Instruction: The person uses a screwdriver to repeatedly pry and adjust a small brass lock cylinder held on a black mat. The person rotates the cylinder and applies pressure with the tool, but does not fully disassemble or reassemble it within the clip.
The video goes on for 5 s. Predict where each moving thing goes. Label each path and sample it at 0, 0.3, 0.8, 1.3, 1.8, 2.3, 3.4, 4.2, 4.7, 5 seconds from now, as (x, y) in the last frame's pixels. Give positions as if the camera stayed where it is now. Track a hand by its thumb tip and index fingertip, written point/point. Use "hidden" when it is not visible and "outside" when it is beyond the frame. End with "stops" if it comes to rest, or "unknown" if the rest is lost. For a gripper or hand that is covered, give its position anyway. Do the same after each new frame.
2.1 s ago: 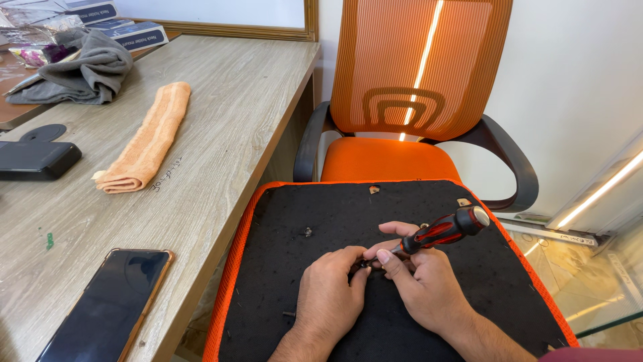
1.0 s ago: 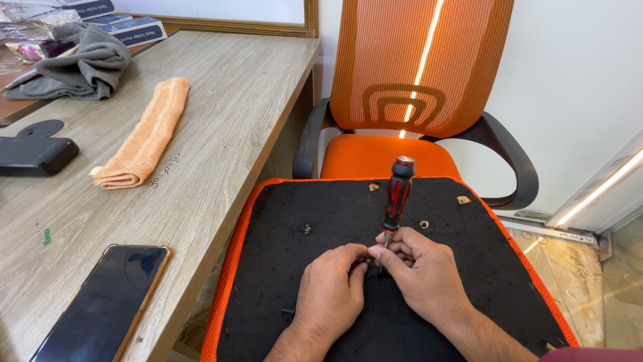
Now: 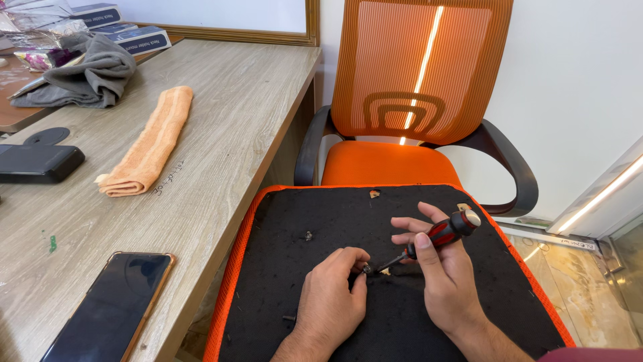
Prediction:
red and black screwdriver: (437, 237) (431, 235) (430, 234) (430, 237) (428, 234) (424, 231) (428, 231) (432, 230) (428, 231) (425, 230)
left hand: (362, 275)/(364, 262) (365, 276)/(366, 263) (364, 275)/(370, 268) (368, 275)/(371, 270) (369, 276)/(369, 269) (369, 278)/(369, 272) (369, 281)/(364, 281) (359, 285)/(361, 278) stops
right hand: (422, 235)/(420, 207) (404, 241)/(416, 216) (407, 238)/(415, 212) (400, 242)/(399, 222) (397, 243)/(400, 226) (407, 244)/(408, 216) (404, 244)/(412, 213) (408, 240)/(415, 218) (407, 237)/(417, 209) (401, 246)/(414, 208)

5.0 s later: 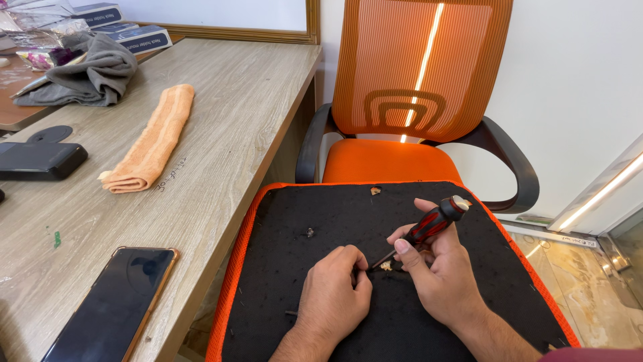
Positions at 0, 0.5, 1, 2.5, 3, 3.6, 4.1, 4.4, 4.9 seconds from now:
red and black screwdriver: (427, 226) (433, 232) (432, 228) (388, 237) (384, 251) (382, 252) (379, 256) (379, 258) (385, 240)
left hand: (361, 273)/(361, 272) (356, 267)/(360, 267) (354, 273)/(351, 269) stops
right hand: (403, 242)/(417, 204) (439, 224)/(439, 199) (423, 224)/(434, 206) (387, 251)/(395, 229) (382, 262)/(387, 240) (379, 265)/(385, 245) (380, 268)/(384, 251) (379, 272)/(383, 254) (386, 252)/(394, 238)

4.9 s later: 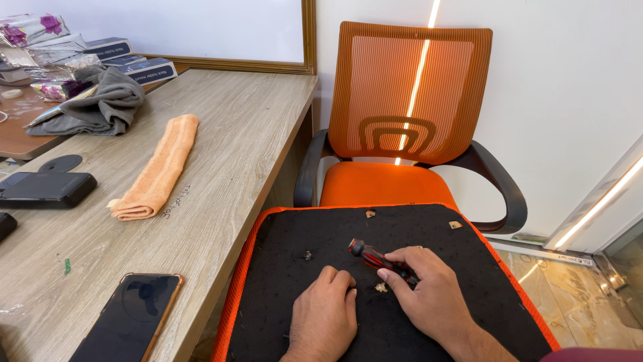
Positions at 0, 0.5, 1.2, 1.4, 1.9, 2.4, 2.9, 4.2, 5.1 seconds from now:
red and black screwdriver: (381, 261) (376, 279) (377, 272) (377, 273) (380, 262) (376, 269) (377, 274) (398, 255) (432, 254)
small dark metal lock cylinder: hidden hidden hidden hidden hidden hidden hidden (356, 285) (372, 295)
left hand: (353, 294)/(349, 290) (354, 285)/(351, 281) (353, 286)/(349, 285) (351, 276)/(348, 272) (352, 291)/(350, 292) (352, 292)/(349, 291) (352, 285)/(348, 281) (360, 289)/(354, 288) (372, 303)/(372, 294)
right hand: (382, 273)/(389, 259) (376, 291)/(379, 273) (377, 283)/(377, 266) (377, 284)/(377, 266) (382, 273)/(384, 257) (379, 280)/(377, 261) (376, 284)/(374, 266) (413, 256)/(402, 245) (409, 266)/(405, 256)

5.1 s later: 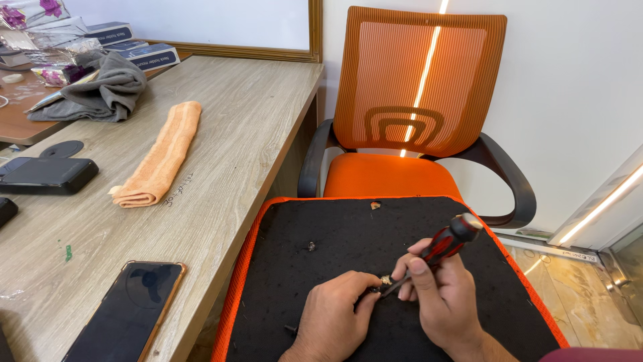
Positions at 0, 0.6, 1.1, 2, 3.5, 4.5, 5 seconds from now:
red and black screwdriver: (439, 249) (448, 252) (442, 253) (411, 248) (403, 233) (404, 246) (414, 240)
left hand: (376, 298)/(376, 288) (383, 306)/(383, 298) (383, 307)/(382, 292) (386, 307)/(381, 300) (388, 306)/(381, 299) (385, 304)/(381, 292) (380, 305)/(378, 288)
right hand: (415, 261)/(411, 251) (422, 264)/(420, 246) (416, 267)/(418, 243) (383, 278)/(389, 278) (383, 277)/(381, 276) (383, 276)/(387, 275) (389, 273)/(389, 273)

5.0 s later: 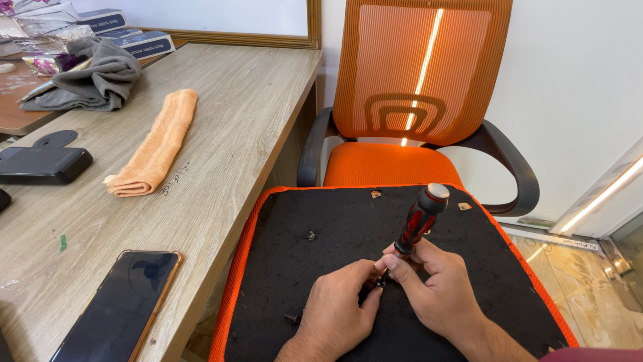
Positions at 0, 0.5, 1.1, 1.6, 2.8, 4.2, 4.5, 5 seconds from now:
red and black screwdriver: (414, 228) (419, 225) (414, 234) (415, 233) (414, 220) (395, 214) (400, 216) (388, 229)
small dark metal lock cylinder: (380, 283) (377, 285) (378, 283) (378, 282) (371, 280) (361, 285) (365, 285) (366, 284)
left hand: (380, 294)/(377, 277) (384, 292)/(382, 272) (383, 290)/(376, 280) (383, 290)/(377, 275) (376, 288)/(371, 263) (365, 293)/(361, 271) (370, 294)/(364, 271) (370, 293)/(364, 281)
right hand: (389, 262)/(389, 261) (385, 262)/(390, 262) (387, 267)/(387, 260) (384, 265)/(392, 265) (379, 260)/(383, 259) (368, 258)/(366, 256) (373, 260)/(375, 259) (365, 267)/(370, 266)

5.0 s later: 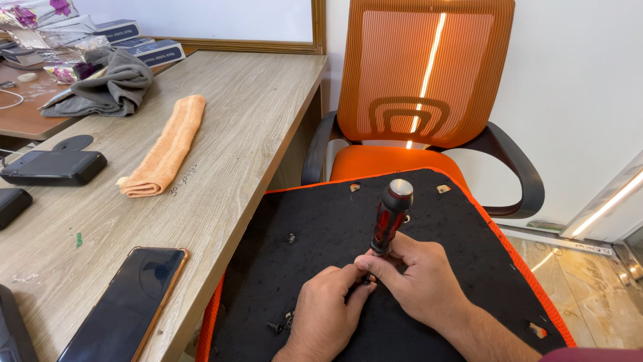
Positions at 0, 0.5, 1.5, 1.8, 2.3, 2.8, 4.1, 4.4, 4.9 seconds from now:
red and black screwdriver: (387, 225) (382, 232) (401, 225) (391, 213) (398, 216) (388, 212) (398, 219) stops
left hand: (371, 288)/(365, 277) (369, 287)/(361, 282) (372, 286)/(367, 275) (371, 285)/(368, 272) (367, 287)/(360, 266) stops
right hand: (365, 262)/(370, 262) (363, 266)/(367, 261) (373, 255)/(372, 261) (374, 251)/(371, 253) (374, 251)/(373, 251) (373, 253)/(372, 251) (371, 256)/(371, 255) (374, 255)/(371, 255) (373, 257)/(370, 243)

